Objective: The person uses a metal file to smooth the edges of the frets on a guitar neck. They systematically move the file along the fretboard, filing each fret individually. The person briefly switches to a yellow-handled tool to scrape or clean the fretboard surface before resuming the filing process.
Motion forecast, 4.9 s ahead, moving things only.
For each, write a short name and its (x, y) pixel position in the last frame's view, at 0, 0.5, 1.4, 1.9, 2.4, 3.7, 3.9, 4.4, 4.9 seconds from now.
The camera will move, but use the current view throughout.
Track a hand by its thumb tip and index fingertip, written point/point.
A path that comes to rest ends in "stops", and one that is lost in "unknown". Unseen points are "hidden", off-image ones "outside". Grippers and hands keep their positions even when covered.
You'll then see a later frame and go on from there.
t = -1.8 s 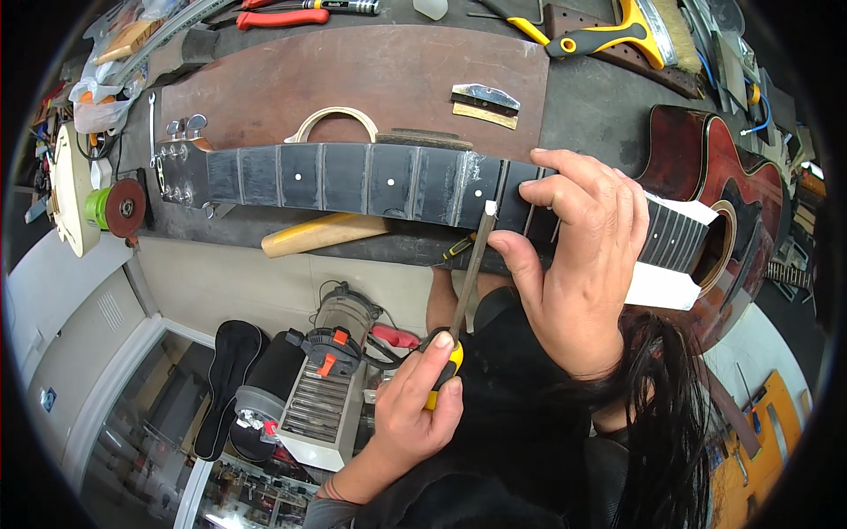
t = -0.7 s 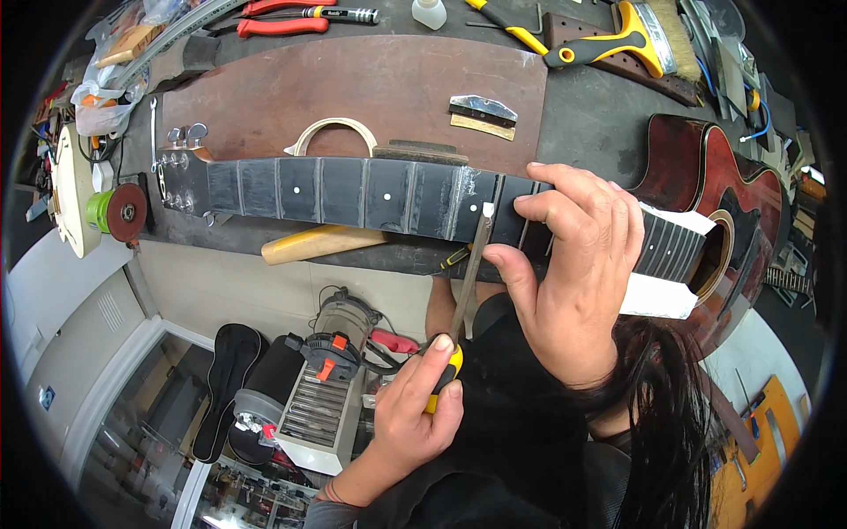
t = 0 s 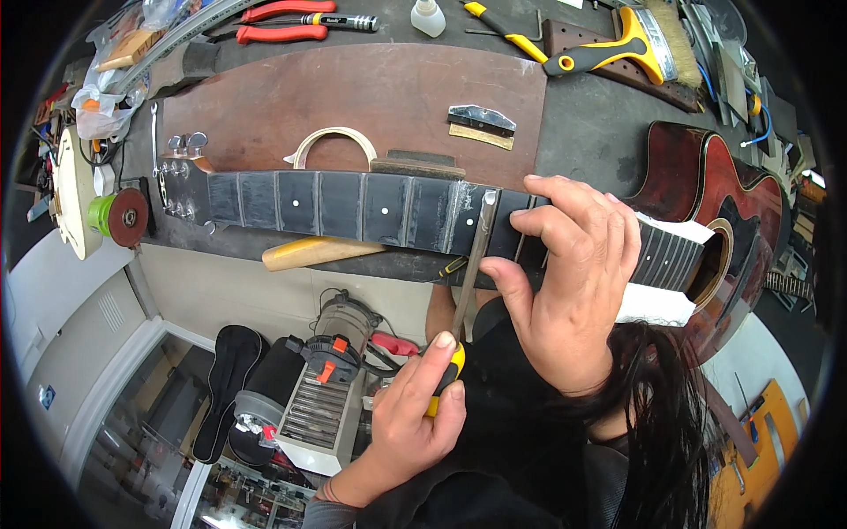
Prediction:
metal file with yellow and black handle: (463, 304) (384, 305) (322, 331) (383, 357) (473, 463) (407, 401) (375, 352) (423, 334) (425, 331)
left hand: (455, 382)/(443, 334) (412, 382)/(360, 331) (351, 389)/(316, 345) (375, 418)/(369, 379) (440, 488)/(435, 450) (410, 445)/(401, 378) (392, 398)/(363, 348) (424, 377)/(402, 336) (435, 378)/(411, 338)
right hand: (491, 261)/(523, 213) (496, 259)/(533, 211) (495, 320)/(478, 313) (411, 400)/(392, 364) (503, 491)/(475, 457) (529, 285)/(521, 225) (474, 291)/(450, 254) (507, 294)/(468, 258) (497, 297)/(454, 268)

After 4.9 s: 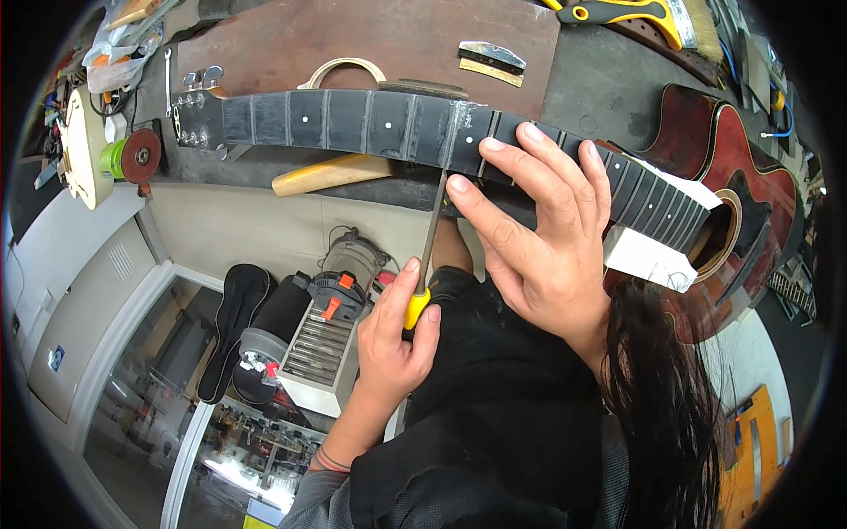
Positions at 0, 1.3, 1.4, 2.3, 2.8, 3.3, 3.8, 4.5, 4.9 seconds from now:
metal file with yellow and black handle: (426, 259) (434, 260) (434, 260) (440, 247) (441, 244) (444, 238) (443, 235) (437, 206) (363, 228)
left hand: (433, 309)/(412, 264) (445, 313)/(419, 266) (445, 314)/(420, 267) (452, 306)/(425, 255) (447, 302)/(422, 247) (455, 299)/(428, 245) (455, 297)/(430, 242) (442, 279)/(409, 218) (407, 295)/(354, 238)
right hand: (498, 228)/(455, 191) (496, 227)/(457, 190) (496, 229)/(457, 191) (500, 231)/(459, 191) (502, 232)/(460, 190) (502, 233)/(461, 191) (503, 233)/(461, 193) (506, 232)/(464, 190) (500, 216)/(462, 139)

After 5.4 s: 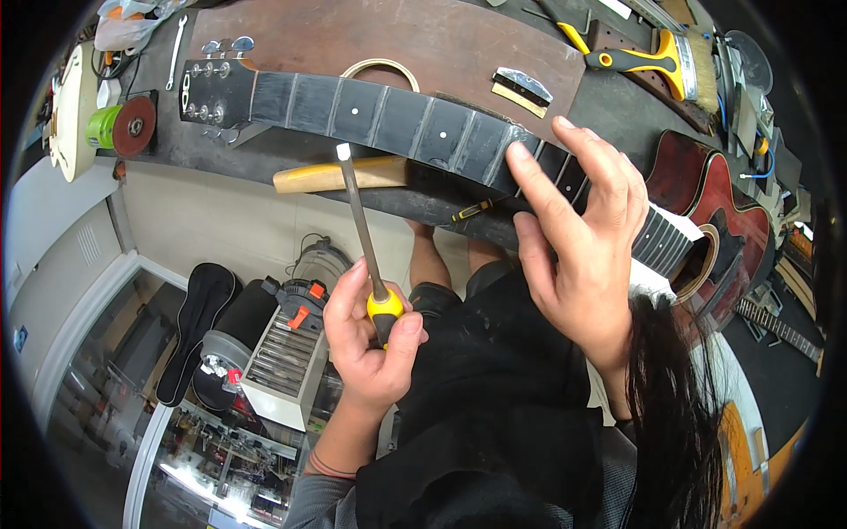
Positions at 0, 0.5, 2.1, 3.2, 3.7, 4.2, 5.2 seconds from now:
metal file with yellow and black handle: (369, 258) (387, 264) (450, 255) (455, 244) (462, 230) (462, 230) (473, 211)
left hand: (406, 316)/(355, 257) (410, 318)/(371, 259) (430, 307)/(440, 248) (434, 300)/(445, 238) (438, 295)/(448, 226) (440, 294)/(450, 225) (446, 286)/(456, 213)
right hand: (532, 230)/(511, 171) (550, 239)/(524, 188) (529, 252)/(488, 206) stops

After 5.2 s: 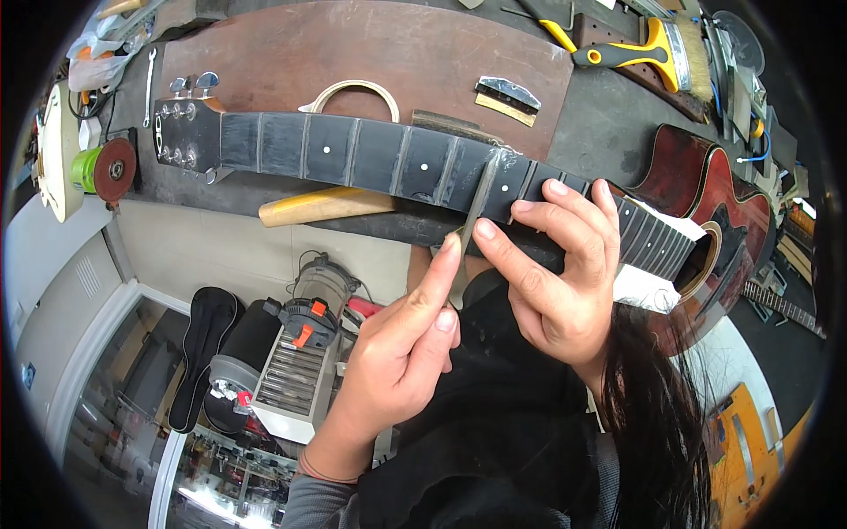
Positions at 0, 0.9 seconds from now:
metal file with yellow and black handle: (464, 235) (450, 269)
left hand: (443, 315)/(447, 239) (433, 331)/(437, 261)

